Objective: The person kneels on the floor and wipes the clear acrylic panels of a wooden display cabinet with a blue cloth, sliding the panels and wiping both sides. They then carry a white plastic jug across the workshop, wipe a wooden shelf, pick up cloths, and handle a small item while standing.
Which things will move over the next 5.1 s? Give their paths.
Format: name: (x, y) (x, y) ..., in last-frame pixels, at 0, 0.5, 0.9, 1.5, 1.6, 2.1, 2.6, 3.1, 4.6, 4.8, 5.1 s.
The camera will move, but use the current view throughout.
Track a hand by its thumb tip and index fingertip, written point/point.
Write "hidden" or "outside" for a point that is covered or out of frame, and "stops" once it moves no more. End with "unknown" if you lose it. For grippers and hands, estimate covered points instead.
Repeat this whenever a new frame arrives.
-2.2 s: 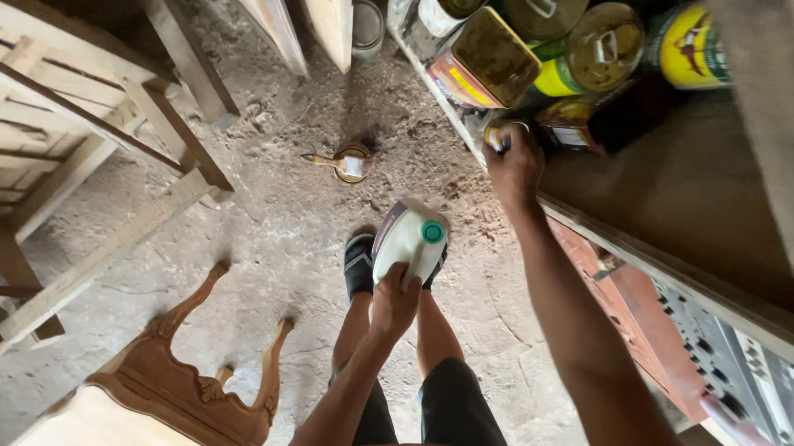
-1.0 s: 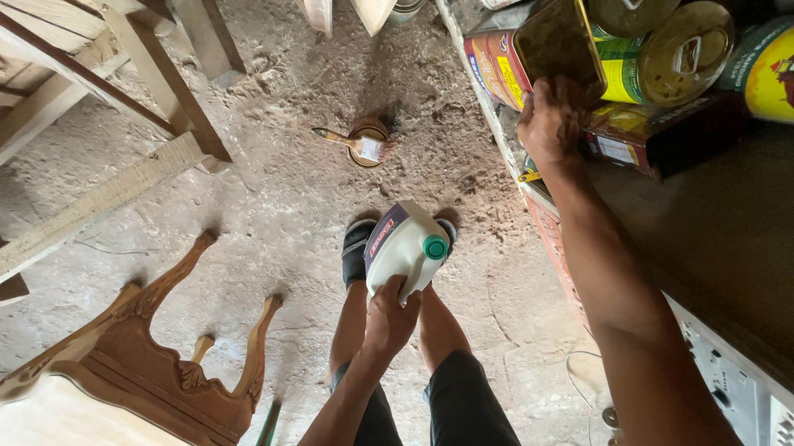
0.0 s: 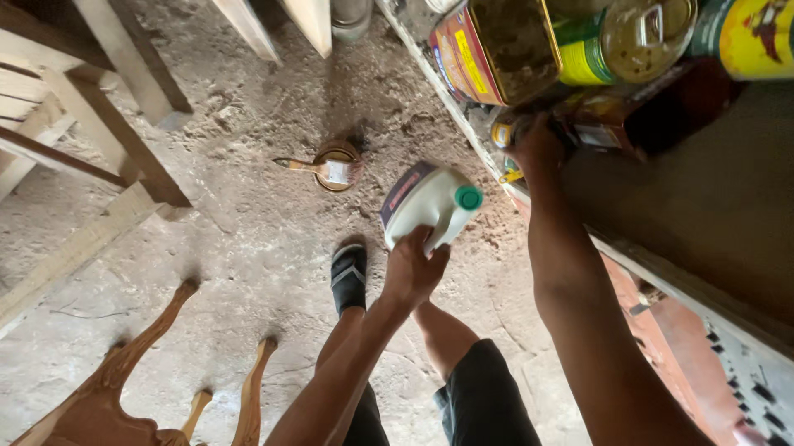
white plastic jug with green cap: (428, 207) (509, 137) (537, 129) stops
small round can with yellow label: (511, 131) (628, 139) (667, 88) outside outside (388, 66) stops
small dark blue rag: hidden hidden hidden hidden hidden hidden hidden (276, 63) hidden (278, 72) (295, 167)
left hand: (446, 245)/(438, 232) (525, 161)/(542, 135) (553, 174)/(560, 107) (435, 260)/(434, 238) (430, 249)/(428, 227) (391, 255)/(386, 238) (371, 246)/(365, 223) (266, 243)/(332, 205) (348, 254)/(341, 230) (341, 246)/(339, 231) (341, 253)/(372, 229)
right hand: (487, 146)/(549, 88) (598, 164)/(683, 147) (636, 111)/(708, 98) outside (520, 18)/outside (337, 100)/(363, 23) unknown

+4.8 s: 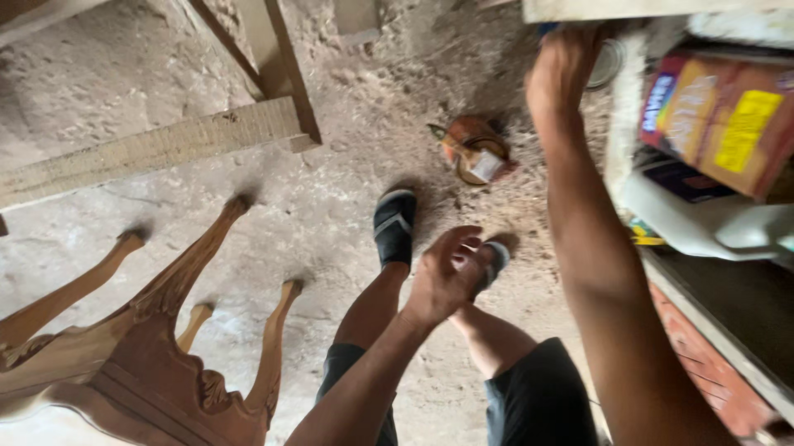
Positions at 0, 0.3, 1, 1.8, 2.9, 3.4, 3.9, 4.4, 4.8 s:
small dark blue rag: (547, 30) (592, 195) outside outside hidden hidden hidden hidden hidden
left hand: (485, 254)/(478, 230) (514, 278)/(541, 255) outside outside unknown
right hand: (545, 22)/(543, 16) (525, 261)/(528, 259) outside outside outside outside outside outside outside

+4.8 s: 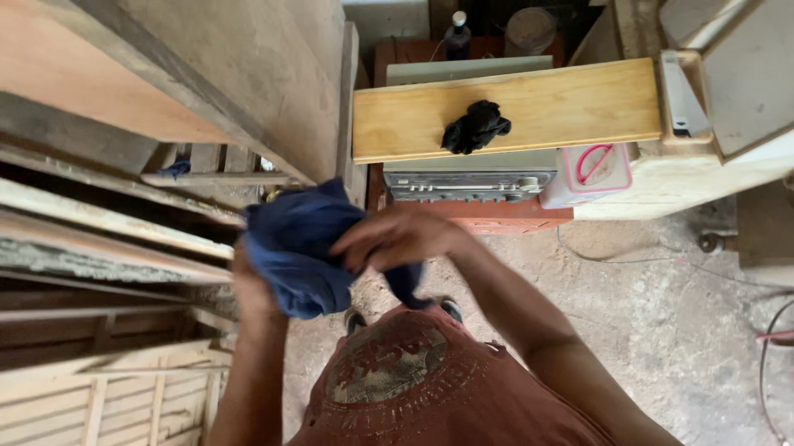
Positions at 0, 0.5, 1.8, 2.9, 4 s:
large blue cloth: (310, 248) (147, 411) (115, 330) (194, 257) (220, 210)
black cloth: (475, 128) (471, 136) (190, 165) (195, 176) (195, 176)
left hand: (252, 238)/(280, 219) outside/(100, 393) (131, 327)/(157, 308) (187, 249)/(190, 230) (189, 240)/(187, 224)
right hand: (380, 266)/(352, 248) (469, 125)/(465, 120) (201, 222)/(199, 188) (180, 230)/(192, 220) (232, 223)/(198, 204)

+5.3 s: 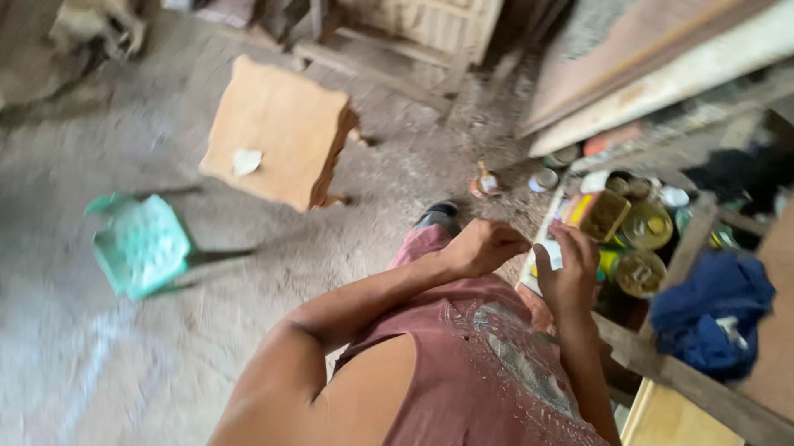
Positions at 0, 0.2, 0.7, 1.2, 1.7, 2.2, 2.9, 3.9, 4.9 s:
small carved wooden table: (275, 131) (275, 131) (275, 131) (275, 131) (281, 129) (301, 135) (367, 315) (370, 385) (370, 385)
left hand: (525, 250)/(526, 244) (459, 250)/(441, 259) (325, 300)/(317, 311) (226, 286)/(233, 279) (194, 230)/(196, 223) (242, 106)/(252, 119) (371, 249)/(377, 254) (342, 311)/(358, 330) (129, 414)/(124, 397)
right hand: (537, 247)/(550, 230) (491, 247)/(493, 229) (379, 259)/(383, 254) (312, 242)/(319, 240) (317, 146)/(335, 151) (349, 161)/(349, 175) (324, 390)/(322, 376) (271, 279)/(271, 280) (71, 425)/(90, 406)

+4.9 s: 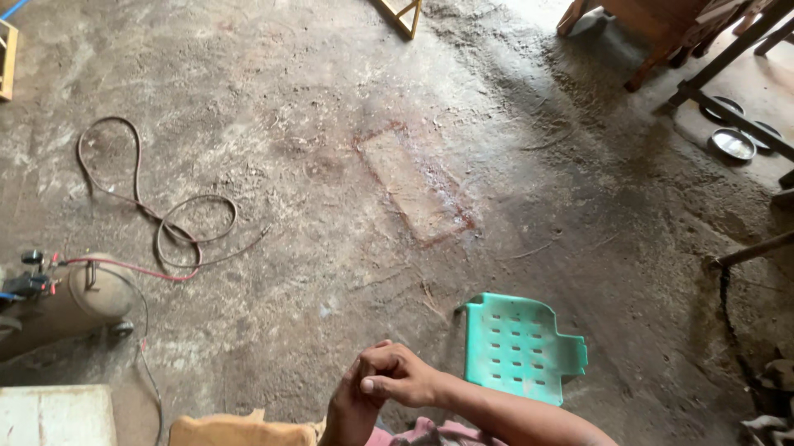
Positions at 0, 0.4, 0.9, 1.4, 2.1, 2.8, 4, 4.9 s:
left hand: (355, 365)/(379, 349) (367, 292)/(381, 275) (413, 170)/(404, 165) (465, 52)/(471, 38) outside outside outside outside
right hand: (365, 389)/(376, 391) (358, 292)/(372, 299) (391, 147)/(398, 152) (466, 18)/(461, 28) outside outside outside outside

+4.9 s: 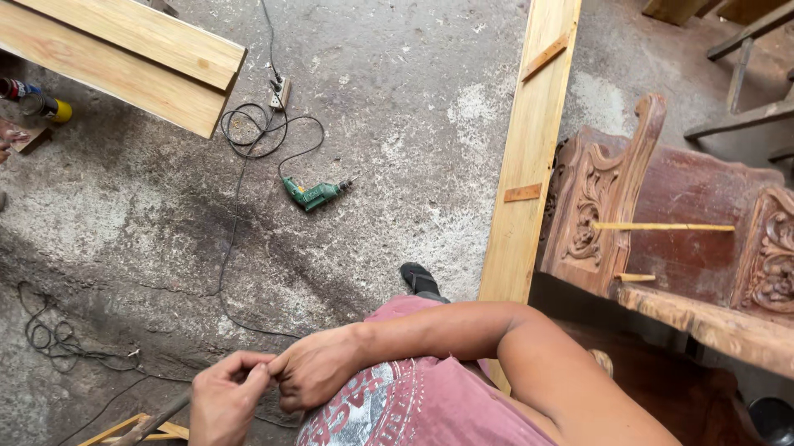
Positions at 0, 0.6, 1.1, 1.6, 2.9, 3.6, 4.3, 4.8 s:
left hand: (264, 367)/(272, 359) (257, 361)/(266, 352) (266, 347)/(275, 338) (287, 341)/(297, 334) (289, 332)/(294, 327) (284, 325)/(292, 318) (280, 332)/(289, 324) (275, 334)/(283, 326)
right hand: (300, 403)/(305, 390) (294, 390)/(297, 376) (300, 384)/(305, 371) (316, 383)/(318, 369) (313, 383)/(312, 366) (310, 375)/(311, 356) (304, 383)/(307, 364) (302, 382)/(301, 365)

